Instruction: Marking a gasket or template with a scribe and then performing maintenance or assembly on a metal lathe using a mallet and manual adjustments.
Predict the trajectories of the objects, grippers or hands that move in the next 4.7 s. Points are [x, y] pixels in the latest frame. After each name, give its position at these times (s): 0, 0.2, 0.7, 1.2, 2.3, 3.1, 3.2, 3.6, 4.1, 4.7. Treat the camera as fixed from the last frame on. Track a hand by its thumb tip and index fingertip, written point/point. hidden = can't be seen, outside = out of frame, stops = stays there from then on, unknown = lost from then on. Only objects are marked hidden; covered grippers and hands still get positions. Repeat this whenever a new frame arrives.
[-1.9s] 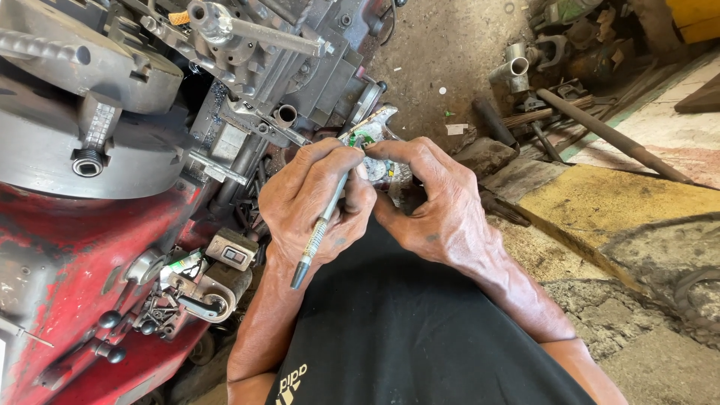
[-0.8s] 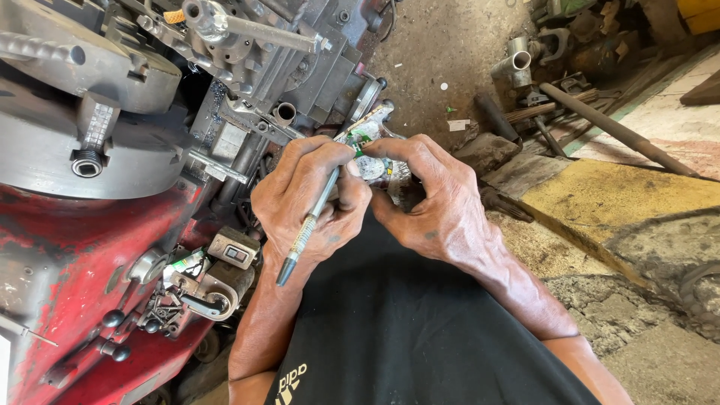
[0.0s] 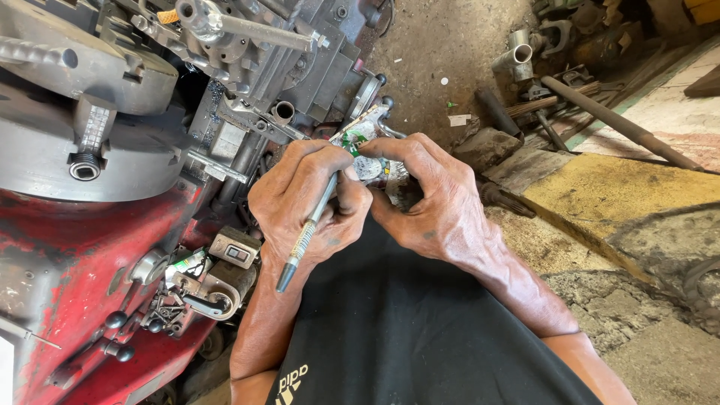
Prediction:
gray pen with worn label and black end: [309, 228] [308, 225] [313, 220] [318, 221] [341, 237] [348, 243] [341, 243] [329, 233] [360, 232] [336, 239]
left hand: [345, 165]/[354, 163] [339, 162]/[351, 159] [350, 159]/[364, 157] [351, 160]/[365, 158] [360, 187]/[368, 179] [370, 197]/[376, 190] [362, 197]/[367, 190] [351, 184]/[355, 176] [379, 182]/[382, 169] [352, 188]/[359, 180]
right hand: [370, 185]/[362, 146] [373, 185]/[362, 146] [369, 183]/[365, 143] [369, 183]/[365, 143] [366, 176]/[363, 138] [376, 178]/[370, 135] stops

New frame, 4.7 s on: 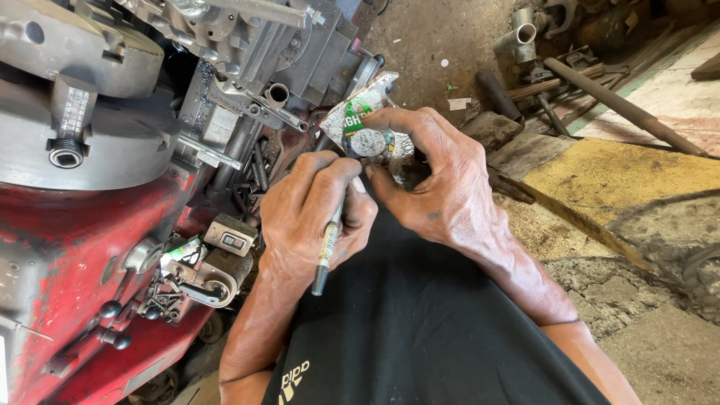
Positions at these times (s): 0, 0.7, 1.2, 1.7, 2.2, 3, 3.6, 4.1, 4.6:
gray pen with worn label and black end: [333, 231] [355, 216] [316, 224] [335, 220] [347, 224] [345, 220] [345, 225] [331, 234] [324, 160]
white and green card template held over a metal part: [366, 129] [363, 125] [363, 125] [365, 125] [364, 132] [370, 129] [375, 123] [377, 117] [395, 98]
left hand: [349, 176]/[357, 168] [378, 175]/[390, 163] [335, 175]/[346, 161] [355, 171]/[365, 162] [373, 183]/[378, 174] [365, 179]/[369, 163] [361, 184]/[367, 177] [369, 194]/[368, 174] [366, 128]/[352, 116]
right hand: [376, 162]/[370, 120] [377, 165]/[363, 116] [369, 166]/[366, 108] [378, 163]/[367, 116] [381, 171]/[366, 122] [378, 168]/[372, 121] [387, 160]/[376, 114] [385, 160]/[381, 106] [386, 136]/[412, 75]

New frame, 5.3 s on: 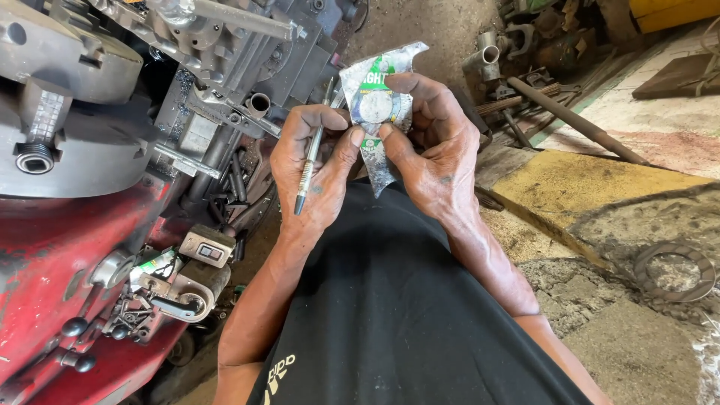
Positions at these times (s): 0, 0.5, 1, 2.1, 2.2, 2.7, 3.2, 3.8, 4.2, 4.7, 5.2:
gray pen with worn label and black end: [311, 161] [322, 199] [323, 221] [355, 222] [353, 218] [350, 212] [350, 213] [366, 216] [354, 214] stops
white and green card template held over a metal part: [377, 105] [381, 102] [384, 103] [384, 108] [384, 104] [387, 102] [389, 99] [392, 94] [394, 94] [391, 98] [392, 100]
left hand: [359, 132]/[341, 124] [342, 173]/[327, 141] [352, 182]/[360, 169] [374, 181]/[384, 173] [372, 179]/[382, 169] [373, 168]/[380, 159] [374, 169]/[380, 159] [387, 169]/[396, 158] [378, 167]/[386, 159] stops
right hand: [386, 124]/[393, 85] [390, 122]/[399, 84] [394, 123]/[403, 81] [387, 134]/[396, 91] [388, 133]/[397, 87] [393, 126]/[399, 82] [392, 125]/[397, 79] [399, 122]/[407, 83] [400, 121]/[410, 83] [398, 125]/[407, 91] [398, 127]/[408, 94]

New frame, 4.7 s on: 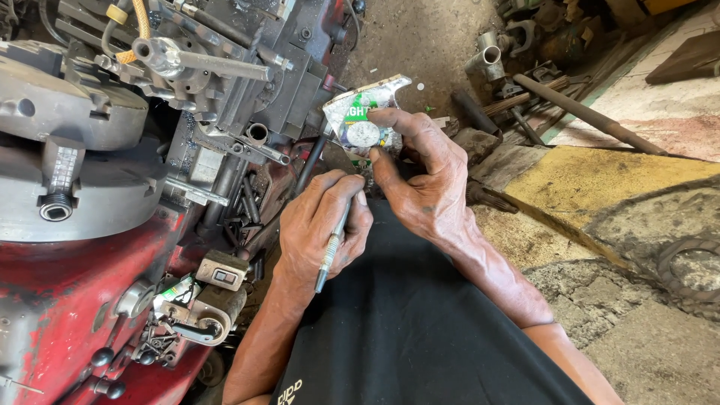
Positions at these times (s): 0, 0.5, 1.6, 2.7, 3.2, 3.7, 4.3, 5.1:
gray pen with worn label and black end: [335, 237] [334, 236] [345, 250] [353, 254] [342, 249] stops
left hand: [356, 190]/[363, 184] [357, 192]/[367, 186] [363, 200]/[370, 189] [362, 207]/[371, 192] [357, 197]/[364, 186] [358, 193]/[366, 184] [358, 199]/[367, 189] [361, 199]/[368, 188]

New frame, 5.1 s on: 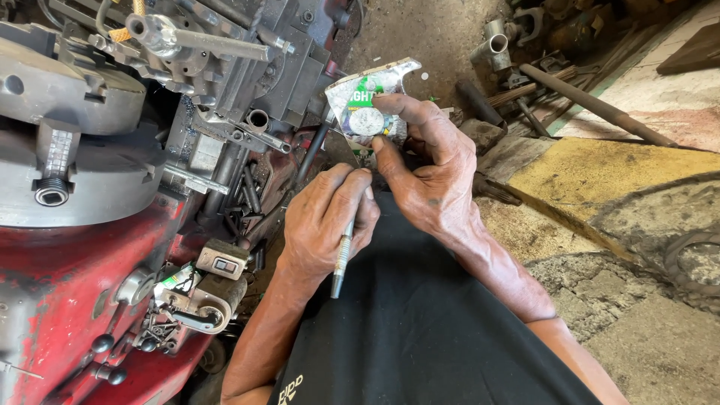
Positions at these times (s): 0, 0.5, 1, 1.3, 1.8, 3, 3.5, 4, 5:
gray pen with worn label and black end: [345, 240] [349, 241] [346, 241] [353, 242] [285, 224] [302, 229] [328, 211] [320, 210] [318, 224]
white and green card template held over a metal part: [366, 113] [367, 113] [369, 114] [372, 114] [371, 124] [337, 150] [340, 144] [343, 138] [348, 143]
left hand: [363, 186]/[370, 175] [369, 191]/[375, 175] [363, 186]/[371, 175] [369, 188]/[380, 178] [309, 184]/[316, 162] [320, 188]/[320, 181] [340, 175]/[344, 165] [327, 169]/[332, 162] [330, 178]/[331, 167]
right hand: [377, 136]/[382, 101] [380, 137]/[385, 102] [381, 137]/[387, 102] [384, 138]/[389, 103] [379, 142]/[384, 99] [353, 163]/[339, 130] [361, 162]/[341, 131] [364, 159]/[346, 125] [363, 156]/[355, 119]

